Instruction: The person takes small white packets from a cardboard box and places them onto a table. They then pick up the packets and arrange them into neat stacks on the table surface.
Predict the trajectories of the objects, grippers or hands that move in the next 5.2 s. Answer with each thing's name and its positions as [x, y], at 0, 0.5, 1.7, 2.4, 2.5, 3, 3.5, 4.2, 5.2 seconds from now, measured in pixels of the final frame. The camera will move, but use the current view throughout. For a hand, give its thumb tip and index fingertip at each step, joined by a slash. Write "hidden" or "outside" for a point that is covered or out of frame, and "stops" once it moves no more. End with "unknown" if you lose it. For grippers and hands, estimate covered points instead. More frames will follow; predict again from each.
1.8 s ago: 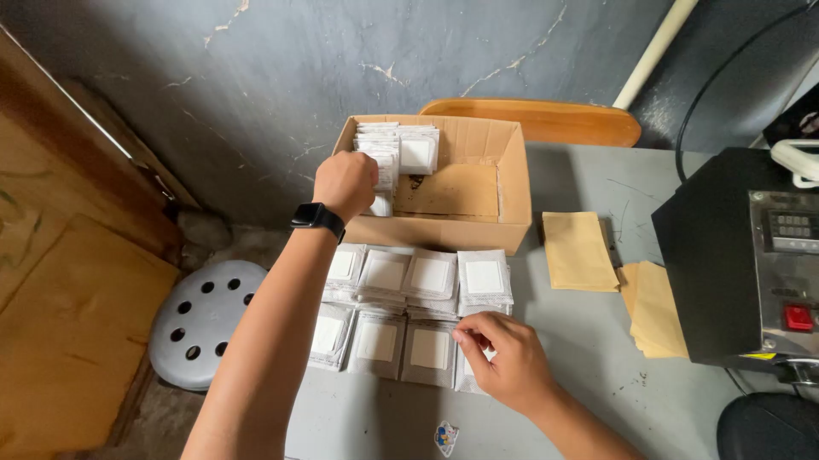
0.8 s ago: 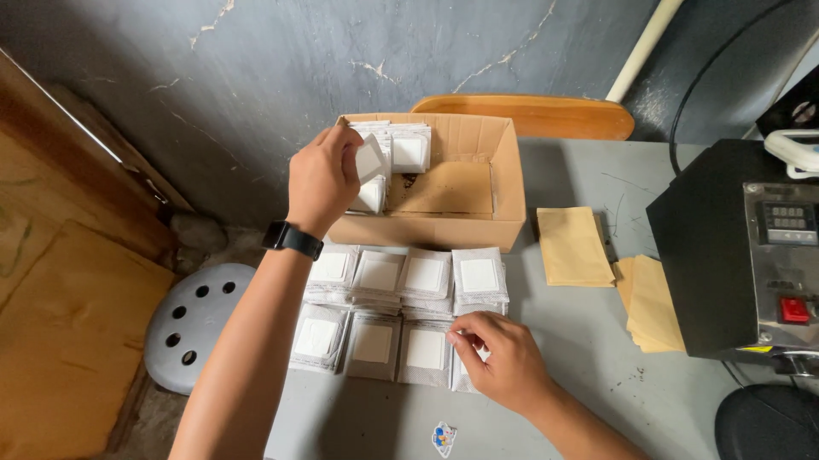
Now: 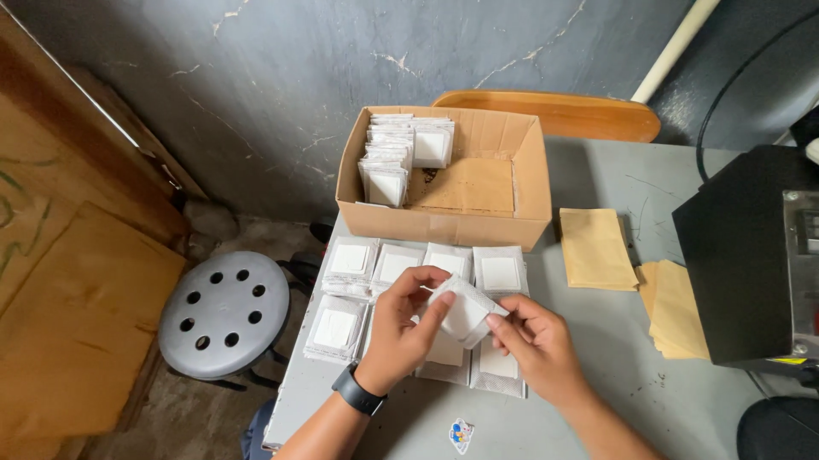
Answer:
small bunch of white packets: [466, 310] [461, 318] [489, 344] [483, 337] [484, 336] [490, 319] [488, 342] [482, 332] [487, 346]
left hand: [449, 295]/[447, 282] [467, 311]/[459, 310] [482, 330]/[475, 333] [477, 321]/[470, 333] [473, 319]/[467, 330] [473, 319]/[449, 333] [483, 333]/[444, 349] [473, 317]/[469, 330] [469, 322]/[464, 325]
right hand: [491, 322]/[488, 318] [489, 321]/[491, 327] [505, 318]/[507, 346] [493, 325]/[490, 338] [493, 327]/[495, 345] [514, 305]/[515, 323] [514, 304]/[522, 337] [499, 320]/[502, 338] [490, 325]/[496, 335]

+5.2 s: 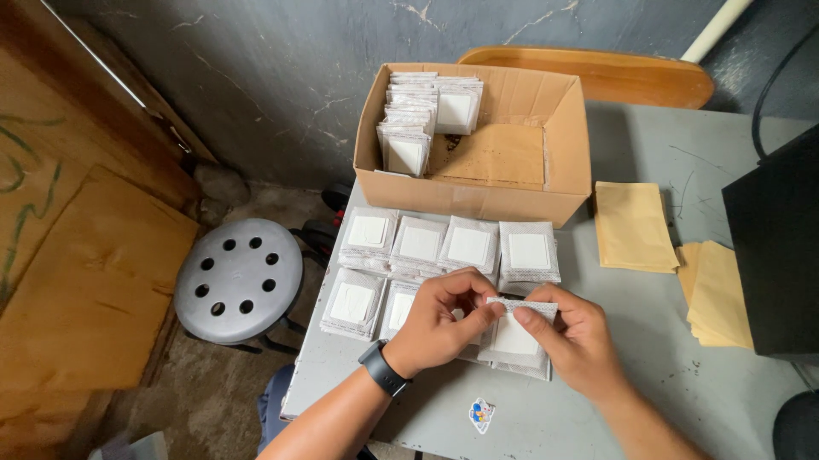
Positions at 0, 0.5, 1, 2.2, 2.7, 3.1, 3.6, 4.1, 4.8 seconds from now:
small bunch of white packets: [517, 332] [508, 315] [535, 306] [517, 305] [522, 319] [529, 332] [516, 311] [506, 311] [528, 318]
left hand: [499, 307]/[493, 309] [492, 294]/[485, 297] [505, 319]/[488, 318] [490, 289]/[471, 317] [497, 299]/[480, 325] [516, 325]/[492, 339] [497, 299]/[485, 307] [488, 289]/[482, 295] [506, 325]/[480, 330]
right hand: [520, 310]/[525, 319] [506, 323]/[499, 305] [540, 293]/[536, 278] [545, 291]/[523, 301] [534, 295]/[534, 317] [539, 293]/[536, 305] [533, 294]/[519, 291] [532, 297]/[520, 302] [544, 292]/[540, 302]

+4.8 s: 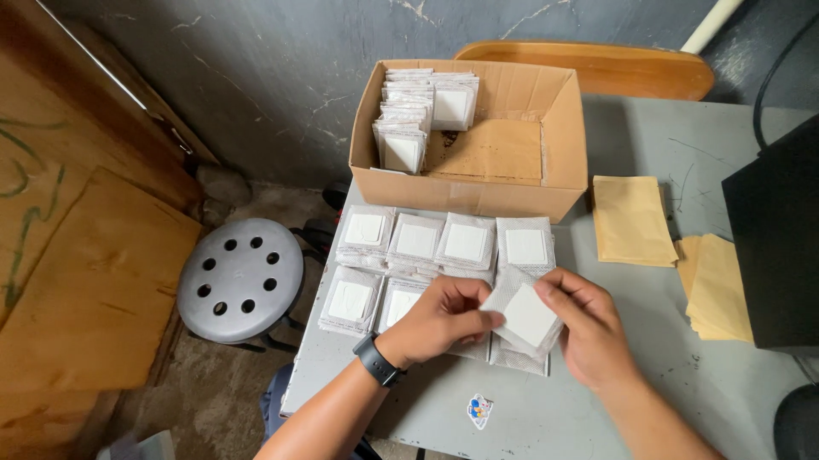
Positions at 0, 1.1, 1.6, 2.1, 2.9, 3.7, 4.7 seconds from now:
small bunch of white packets: [526, 313] [516, 291] [512, 296] [506, 302] [528, 292] [512, 294] [526, 294]
left hand: [503, 320]/[477, 325] [492, 298]/[474, 303] [480, 287]/[467, 295] [472, 281]/[466, 290] [499, 301]/[486, 306] [487, 287]/[478, 289] [504, 321]/[482, 322]
right hand: [541, 288]/[538, 298] [525, 300]/[513, 294] [520, 306]/[510, 306] [513, 312]/[507, 314] [546, 280]/[532, 274] [510, 312]/[500, 303] [549, 278]/[561, 305]

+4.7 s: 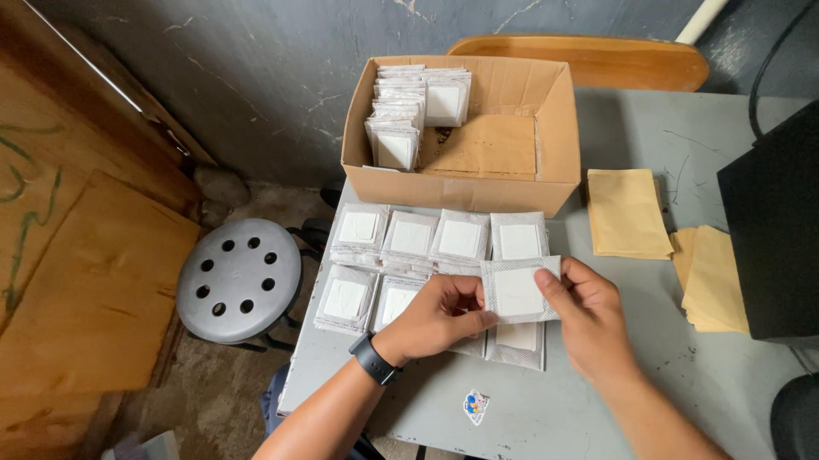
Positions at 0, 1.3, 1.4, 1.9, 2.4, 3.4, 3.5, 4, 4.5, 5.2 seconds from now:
small bunch of white packets: [520, 290] [500, 300] [502, 300] [353, 231] [350, 276] [409, 304] [409, 304] [408, 301] [404, 307] [403, 310]
left hand: [497, 317]/[475, 320] [482, 287]/[477, 282] [490, 294]/[477, 291] [334, 222]/[340, 211] [346, 271]/[337, 267] [383, 324]/[400, 331] [384, 322]/[398, 331] [395, 330]/[401, 322] [401, 342]/[403, 339] [395, 343]/[400, 337]
right hand: [542, 274]/[555, 301] [517, 291]/[510, 293] [519, 290]/[508, 286] [519, 295]/[523, 297] [528, 292]/[529, 291] [531, 294]/[526, 297] [530, 294]/[527, 298] [530, 295]/[525, 299] stops

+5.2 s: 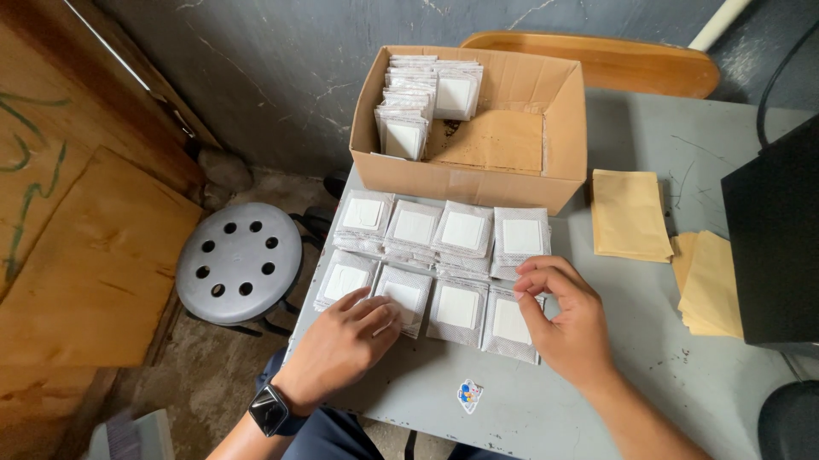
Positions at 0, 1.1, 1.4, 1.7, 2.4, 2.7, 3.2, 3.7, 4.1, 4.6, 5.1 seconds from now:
small bunch of white packets: [402, 139] [402, 139] [401, 141] [400, 143] [399, 148] [409, 139] [410, 141] [503, 276] [527, 262] [525, 265] [538, 255]
left hand: [392, 329]/[398, 323] [408, 145]/[414, 132] [436, 163]/[394, 161] [452, 162]/[400, 165] [439, 172]/[433, 172] [413, 131]/[423, 135] [403, 118]/[422, 122] [515, 247]/[534, 240] [517, 273]/[523, 233] [508, 251]/[491, 269] [523, 282]/[525, 284]
right hand: [526, 292]/[520, 295] [542, 291]/[521, 298] [538, 291]/[523, 299] [538, 292]/[523, 299] [538, 293]/[521, 298] [538, 293]/[523, 300] [537, 293]/[522, 299] [509, 299]/[514, 263] [524, 285]/[513, 269] [519, 295]/[511, 294] [540, 285]/[529, 279]

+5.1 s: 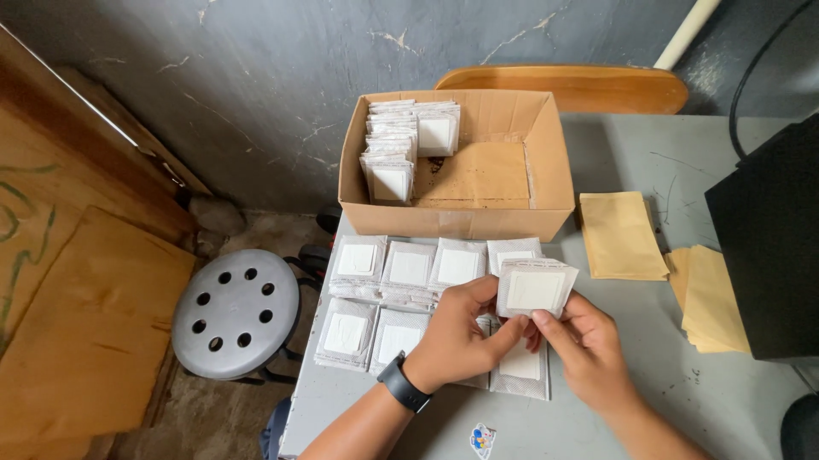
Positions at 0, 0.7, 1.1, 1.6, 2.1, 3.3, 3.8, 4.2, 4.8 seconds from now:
small bunch of white packets: [534, 289] [532, 281] [534, 285] [551, 294] [541, 286] [538, 289] [541, 287] [534, 286] [538, 281]
left hand: [521, 318]/[524, 320] [513, 302]/[513, 290] [515, 303]/[516, 295] [524, 314]/[517, 307] [517, 305]/[507, 302] [521, 300]/[508, 306] [524, 312]/[514, 314] [518, 312]/[517, 309] [517, 314]/[513, 319]

